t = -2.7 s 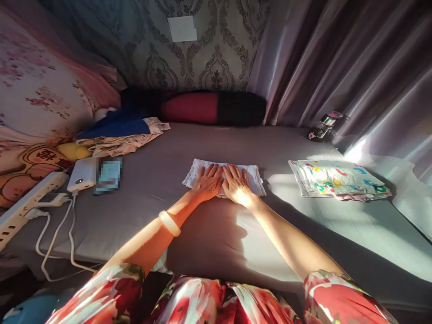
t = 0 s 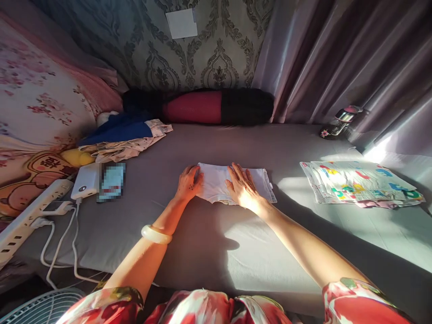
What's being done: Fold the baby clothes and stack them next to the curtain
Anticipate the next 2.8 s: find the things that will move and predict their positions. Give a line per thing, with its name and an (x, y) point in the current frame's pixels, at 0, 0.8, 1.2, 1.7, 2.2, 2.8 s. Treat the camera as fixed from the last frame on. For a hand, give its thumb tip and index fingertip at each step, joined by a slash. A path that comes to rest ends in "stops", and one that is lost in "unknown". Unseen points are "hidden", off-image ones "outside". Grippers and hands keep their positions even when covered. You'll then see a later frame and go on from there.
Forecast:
left hand: (201, 174)/(202, 167) (188, 172)/(193, 167) (188, 172)/(193, 167) (185, 171)/(192, 166) (203, 174)/(206, 168) (214, 184)/(216, 173)
right hand: (228, 181)/(228, 169) (214, 180)/(214, 169) (214, 180)/(213, 169) (195, 180)/(197, 169) (215, 181)/(215, 170) (227, 180)/(229, 169)

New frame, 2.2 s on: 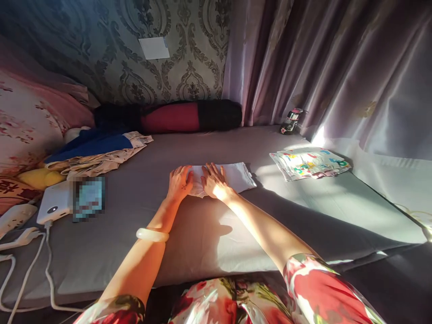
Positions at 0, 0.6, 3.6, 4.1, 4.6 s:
white baby garment: (217, 178) (216, 179) (317, 148) (323, 150) (312, 156)
left hand: (190, 173)/(193, 168) (202, 180)/(203, 172) (303, 141)/(297, 144) (307, 148)/(301, 152) (294, 159)/(286, 158)
right hand: (202, 177)/(201, 168) (213, 174)/(214, 166) (345, 143)/(344, 140) (350, 140)/(349, 137) (341, 149)/(342, 148)

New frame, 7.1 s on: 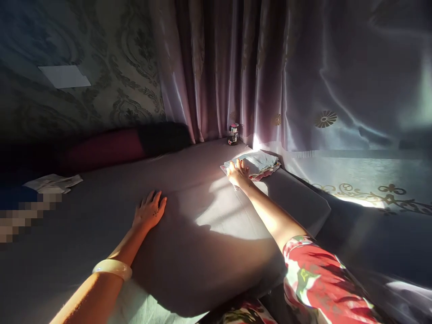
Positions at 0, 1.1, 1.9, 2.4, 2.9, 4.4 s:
white baby garment: (252, 164) hidden (242, 162) stops
blue Pepsi T-shirt: (15, 196) (15, 196) outside (2, 183) (110, 175) (157, 184)
left hand: (163, 199)/(160, 192) (125, 196)/(128, 193) outside outside (96, 165)/(105, 156) (137, 211)/(142, 209)
right hand: (228, 168)/(231, 163) (159, 204)/(161, 195) (159, 204)/(161, 196) (158, 204)/(160, 195) (158, 201)/(157, 191) (174, 173)/(163, 172)

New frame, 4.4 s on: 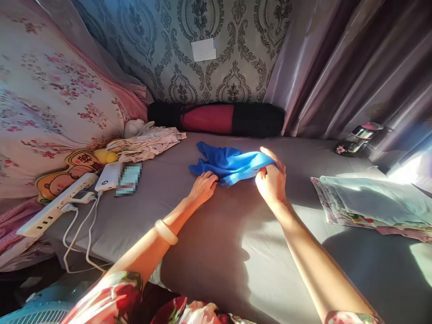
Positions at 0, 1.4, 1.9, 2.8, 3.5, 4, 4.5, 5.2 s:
blue Pepsi T-shirt: (229, 164) (249, 183) (248, 188) (237, 152) (247, 131) (262, 162) (263, 163) (269, 157)
left hand: (215, 183)/(218, 183) (212, 165)/(211, 166) (207, 162)/(211, 162) (148, 60)/(153, 58) (192, 59)/(186, 61) (231, 128)/(229, 129) (241, 167)/(242, 163) (229, 140)/(228, 141)
right hand: (265, 168)/(253, 162) (271, 174)/(267, 168) (281, 163)/(273, 165) (352, 60)/(318, 83) (320, 64)/(309, 70) (294, 104)/(285, 110) (300, 109)/(290, 112) (321, 110)/(308, 112)

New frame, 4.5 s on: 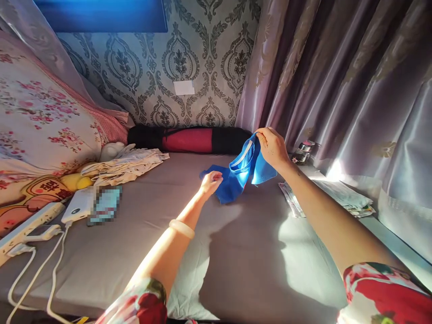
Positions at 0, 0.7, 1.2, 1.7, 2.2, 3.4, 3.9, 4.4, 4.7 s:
blue Pepsi T-shirt: (240, 173) (244, 167) (199, 158) (222, 160) (223, 162) (218, 225) (218, 226) (215, 207) (216, 209)
left hand: (223, 179)/(224, 175) (212, 157)/(210, 158) (167, 96)/(166, 96) (181, 104)/(183, 104) (170, 106)/(175, 105) (192, 167)/(193, 168) (194, 169)/(194, 170) (194, 161)/(194, 163) (195, 167)/(196, 168)
right hand: (258, 134)/(253, 135) (270, 134)/(263, 135) (253, 106)/(248, 107) (263, 107)/(257, 110) (265, 105)/(258, 106) (241, 166)/(239, 168) (238, 168)/(237, 173) (232, 166)/(230, 168) (230, 167)/(230, 169)

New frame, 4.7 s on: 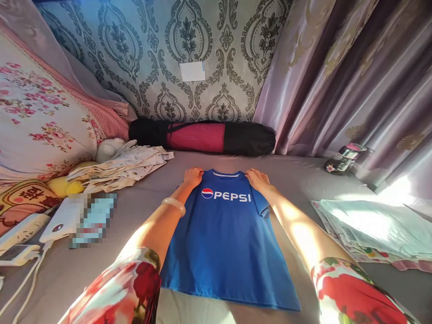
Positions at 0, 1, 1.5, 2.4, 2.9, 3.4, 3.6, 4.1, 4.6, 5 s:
left hand: (202, 172)/(203, 173) (190, 178)/(185, 181) (184, 179)/(178, 176) (179, 181)/(176, 179) (170, 199)/(165, 202) (171, 251)/(168, 240) (165, 259)/(169, 247) (181, 209)/(176, 215) (181, 204)/(179, 204) (202, 202)/(200, 195)
right hand: (246, 174)/(245, 176) (262, 183)/(268, 190) (275, 182)/(277, 186) (277, 186)/(276, 184) (287, 196)/(285, 202) (276, 262)/(271, 249) (279, 268)/(271, 256) unknown

